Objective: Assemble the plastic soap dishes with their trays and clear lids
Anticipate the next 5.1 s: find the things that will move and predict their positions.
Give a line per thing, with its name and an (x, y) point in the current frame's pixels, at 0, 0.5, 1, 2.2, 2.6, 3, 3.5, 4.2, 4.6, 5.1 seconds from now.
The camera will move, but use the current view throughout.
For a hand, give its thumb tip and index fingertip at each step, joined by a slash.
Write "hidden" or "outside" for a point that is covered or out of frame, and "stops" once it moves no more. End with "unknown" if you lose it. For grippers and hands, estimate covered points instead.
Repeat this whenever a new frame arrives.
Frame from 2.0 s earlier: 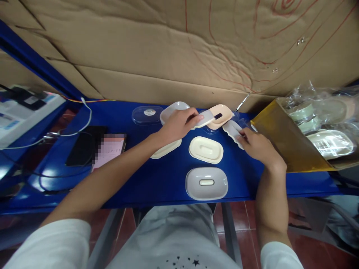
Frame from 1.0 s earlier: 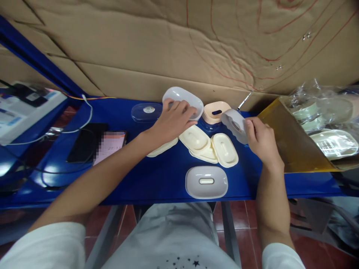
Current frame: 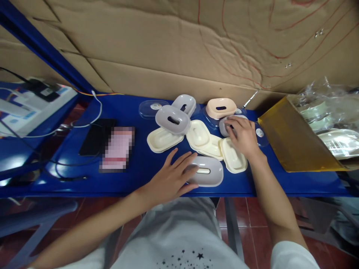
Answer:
grey slotted soap dish: (173, 120) (173, 120) (173, 120) (173, 120) (173, 120) (178, 120) (180, 165) (181, 168) stops
grey slotted soap dish: (204, 171) (210, 165) (204, 155) (252, 115) stops
cream oval tray: hidden hidden (206, 184) (190, 166) (190, 163) (182, 167) (182, 171) hidden hidden hidden
clear lid with sticker: (153, 109) (153, 109) (153, 109) (153, 109) (153, 109) (153, 109) (153, 109) (153, 109) (152, 109) (181, 165)
left hand: (197, 185)/(198, 170) (206, 179)/(202, 178) (203, 169)/(203, 163) (182, 179)/(179, 174) (178, 175)/(179, 170) (168, 179)/(169, 172) (169, 182)/(172, 166) (170, 181)/(174, 170) (169, 183)/(172, 171) (172, 185)/(164, 156)
right hand: (228, 127)/(223, 123) (220, 134)/(214, 133) (208, 171)/(202, 165) (212, 141)/(210, 139) (204, 141)/(191, 135) (186, 137)/(181, 130) (200, 180)/(186, 172) (174, 131)/(166, 120) (161, 119)/(151, 101) (193, 183)/(184, 161)

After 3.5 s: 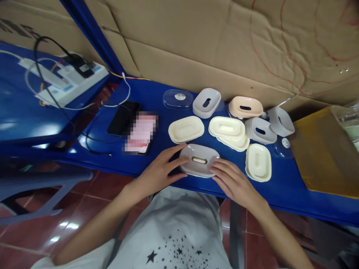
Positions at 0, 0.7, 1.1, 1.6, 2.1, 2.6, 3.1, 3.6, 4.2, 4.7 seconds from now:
grey slotted soap dish: (199, 160) (199, 163) (198, 163) (197, 163) (196, 165) (197, 167) (171, 102) (166, 99) stops
grey slotted soap dish: (206, 103) (206, 103) (206, 103) (206, 103) (206, 103) (206, 103) (206, 103) (206, 103) (207, 104) (193, 156)
cream oval tray: (186, 129) (186, 129) (186, 129) (186, 129) (186, 129) (186, 129) (186, 129) (185, 129) (193, 159) (194, 162)
clear lid with sticker: (178, 99) (178, 99) (177, 98) (199, 160) (196, 162) (197, 165) (171, 98) (166, 95) stops
left hand: (185, 174)/(191, 159) (186, 174)/(191, 163) (184, 175)/(190, 164) (187, 177)/(185, 147) (186, 176)/(188, 150) (188, 179)/(197, 157) (167, 115)/(163, 89) (177, 126)/(182, 110) (182, 171)/(189, 152) (182, 169)/(186, 145)
right hand: (216, 178)/(205, 168) (197, 125)/(191, 112) (183, 110)/(177, 90) (209, 180)/(206, 157) (202, 181)/(199, 161) (202, 183)/(201, 160) (216, 182)/(222, 159) (219, 177)/(220, 158) (203, 114)/(204, 112) (207, 173)/(194, 166)

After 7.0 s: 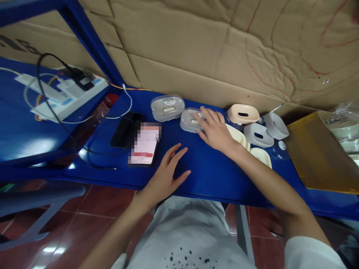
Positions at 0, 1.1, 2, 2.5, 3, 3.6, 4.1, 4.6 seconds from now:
grey slotted soap dish: (194, 120) (199, 110) stops
grey slotted soap dish: (259, 135) (259, 135) (259, 135) (254, 138) (243, 149) (208, 168) (193, 169) (194, 169)
cream oval tray: (236, 135) (203, 155) (193, 159) (189, 153) (189, 152) (190, 168) (192, 175) hidden
clear lid with sticker: (194, 118) (200, 107) stops
clear lid with sticker: hidden (227, 118) (212, 133) stops
left hand: (187, 170)/(187, 148) (191, 174)/(196, 165) (185, 170)/(185, 169) (184, 166)/(187, 161) (184, 164)/(184, 161) (185, 180)/(186, 171) (186, 184)/(188, 164) (184, 183)/(188, 167)
right hand: (199, 130)/(194, 114) (223, 128)/(222, 122) (219, 147)/(213, 134) (254, 145)/(244, 135) (249, 167)/(239, 159) (215, 188)/(203, 183) (196, 189)/(186, 182) (197, 187)/(189, 181)

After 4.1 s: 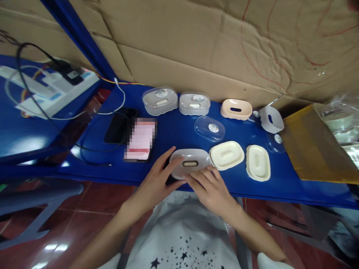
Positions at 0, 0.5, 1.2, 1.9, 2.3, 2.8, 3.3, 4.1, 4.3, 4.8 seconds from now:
grey slotted soap dish: (190, 164) (191, 163) (193, 164) (193, 163) (194, 164) (194, 161) (181, 134) stops
peach slotted soap dish: (236, 109) (236, 109) (236, 109) (236, 109) (236, 109) (236, 109) (236, 109) (238, 108) (232, 122) (206, 159)
cream oval tray: (227, 155) (227, 155) (227, 155) (227, 155) (227, 155) (227, 155) (216, 160) (203, 161) (203, 161) (202, 167)
clear lid with sticker: (210, 129) (210, 129) (207, 127) (193, 161) (194, 162) (194, 159) (181, 132) stops
left hand: (183, 178)/(185, 158) (181, 177)/(185, 162) (183, 178)/(188, 162) (183, 178)/(176, 145) (184, 178)/(179, 147) (182, 174)/(185, 155) (199, 172)/(205, 159) (191, 174)/(197, 161) (190, 174)/(197, 161) (191, 174)/(193, 148)
right hand: (194, 183)/(183, 176) (194, 181)/(187, 175) (211, 138)/(211, 120) (204, 177)/(197, 157) (205, 177)/(198, 157) (210, 178)/(205, 153) (230, 171)/(225, 155) (237, 126)/(237, 111) (230, 132)/(226, 124) (212, 175)/(198, 167)

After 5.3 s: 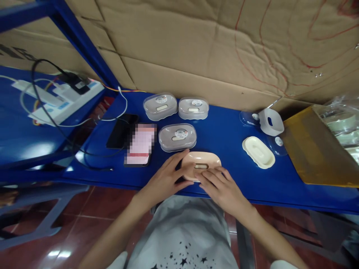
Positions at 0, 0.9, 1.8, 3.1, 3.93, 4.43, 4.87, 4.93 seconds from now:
peach slotted soap dish: (201, 166) (202, 166) (202, 166) (200, 166) (218, 126) stops
grey slotted soap dish: (271, 122) (260, 122) (265, 119) stops
clear lid with sticker: (251, 119) (251, 119) (226, 135) (200, 164) (218, 124) stops
left hand: (191, 181)/(195, 166) (190, 179)/(199, 166) (190, 179)/(198, 164) (192, 183)/(197, 159) unknown
right hand: (205, 185)/(194, 177) (256, 132)/(258, 122) (226, 144)/(228, 125) (211, 182)/(209, 153) (224, 178)/(221, 166) (224, 177)/(220, 166) (224, 177)/(220, 166) (227, 178)/(222, 168)

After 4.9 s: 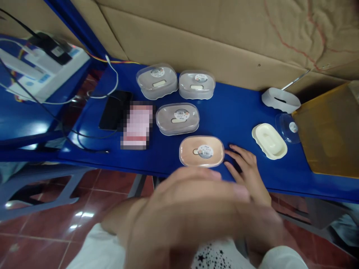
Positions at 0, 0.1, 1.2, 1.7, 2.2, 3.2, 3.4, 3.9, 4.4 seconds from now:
grey slotted soap dish: (281, 100) (281, 100) (281, 100) (279, 104) (216, 163) (210, 165) (210, 165) (209, 168) (210, 168)
cream oval tray: (269, 141) (269, 141) (243, 151) (194, 162) (212, 171) hidden hidden hidden hidden
clear lid with sticker: (289, 129) (289, 129) (289, 129) (289, 129) (289, 129) (265, 140) (234, 157) (211, 166) (211, 166)
right hand: (228, 164)/(223, 153) (231, 166)/(226, 155) (257, 162)/(260, 147) (270, 113)/(270, 107) (218, 179)/(209, 172) (258, 151)/(269, 141) (237, 171)/(241, 153) (214, 186)/(208, 171) (214, 184)/(210, 173)

